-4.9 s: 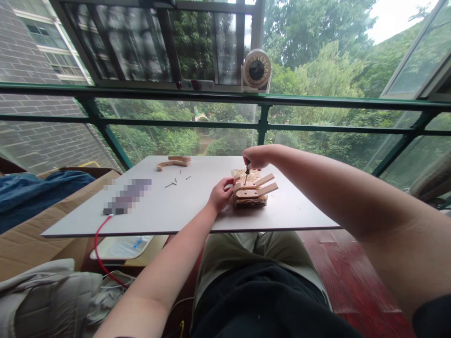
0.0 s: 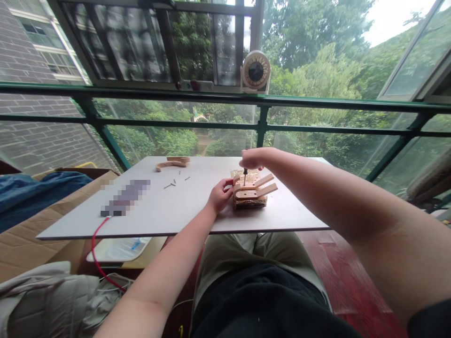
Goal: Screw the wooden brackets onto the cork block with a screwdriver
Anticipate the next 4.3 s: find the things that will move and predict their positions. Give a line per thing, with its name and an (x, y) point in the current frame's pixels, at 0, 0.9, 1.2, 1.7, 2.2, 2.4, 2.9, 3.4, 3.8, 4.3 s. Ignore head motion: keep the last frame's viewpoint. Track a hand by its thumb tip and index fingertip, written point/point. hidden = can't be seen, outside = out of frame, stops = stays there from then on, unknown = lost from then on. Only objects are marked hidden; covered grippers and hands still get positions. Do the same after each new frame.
right hand: (243, 167)/(244, 163) (249, 163)/(244, 162) (247, 165)/(251, 166) (244, 169)/(251, 167) (247, 171)/(250, 167) (247, 174)/(251, 171) (241, 171)/(247, 170) (242, 170)/(242, 165) (242, 169)/(243, 164) (245, 172)/(249, 168)

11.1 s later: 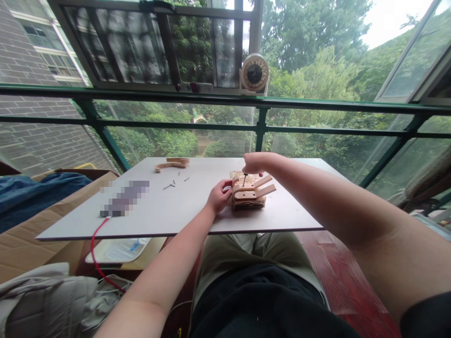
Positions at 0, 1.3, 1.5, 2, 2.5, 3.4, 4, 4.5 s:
small black-handled screwdriver: (246, 175) (245, 174) (243, 174) (244, 174) (245, 173) (247, 172) (245, 172) (242, 159)
left hand: (235, 189)/(235, 182) (234, 189)/(234, 182) (235, 189)/(234, 182) (235, 188)/(235, 182) (235, 189)/(234, 182) (233, 190)/(233, 182) (232, 190)/(232, 182) (237, 173)/(237, 171)
right hand: (246, 175)/(249, 171) (239, 171)/(253, 171) (236, 169)/(249, 169) unknown

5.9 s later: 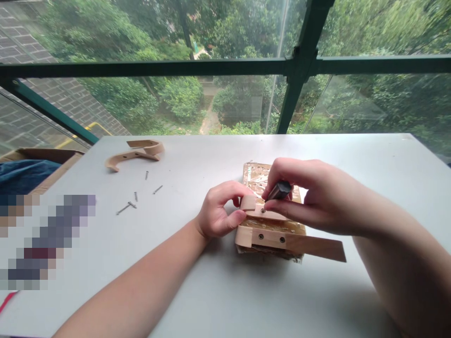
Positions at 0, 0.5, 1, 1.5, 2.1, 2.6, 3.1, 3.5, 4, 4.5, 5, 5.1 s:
small black-handled screwdriver: (277, 192) (279, 195) (279, 199) (284, 193) (288, 193) (281, 194) (279, 196) (279, 193) (280, 188) (279, 196) (280, 194) (282, 194)
right hand: (271, 207)/(274, 201) (290, 212)/(268, 202) (287, 211)/(276, 204) (277, 206)/(273, 197) (300, 209)/(275, 198) (296, 206)/(271, 195) (285, 208)/(279, 199) (278, 208)/(283, 194) (271, 197)/(284, 193) (288, 211)/(267, 201) (279, 211)/(280, 199) (272, 214)/(287, 198)

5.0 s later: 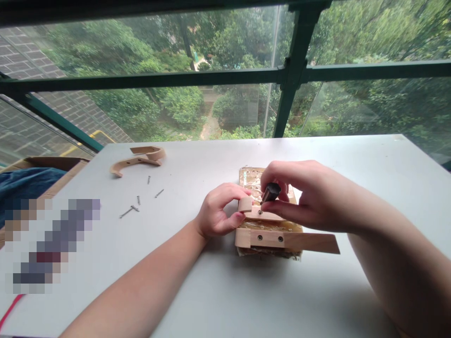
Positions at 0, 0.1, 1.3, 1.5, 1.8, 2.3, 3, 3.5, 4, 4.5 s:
right hand: (269, 209)/(270, 198) (263, 211)/(277, 197) (274, 207)/(263, 204) (269, 213)/(270, 204) (264, 204)/(270, 200) (277, 214)/(260, 209) (269, 205)/(276, 204) (267, 210)/(267, 208) (273, 202)/(266, 203) (262, 204)/(269, 200)

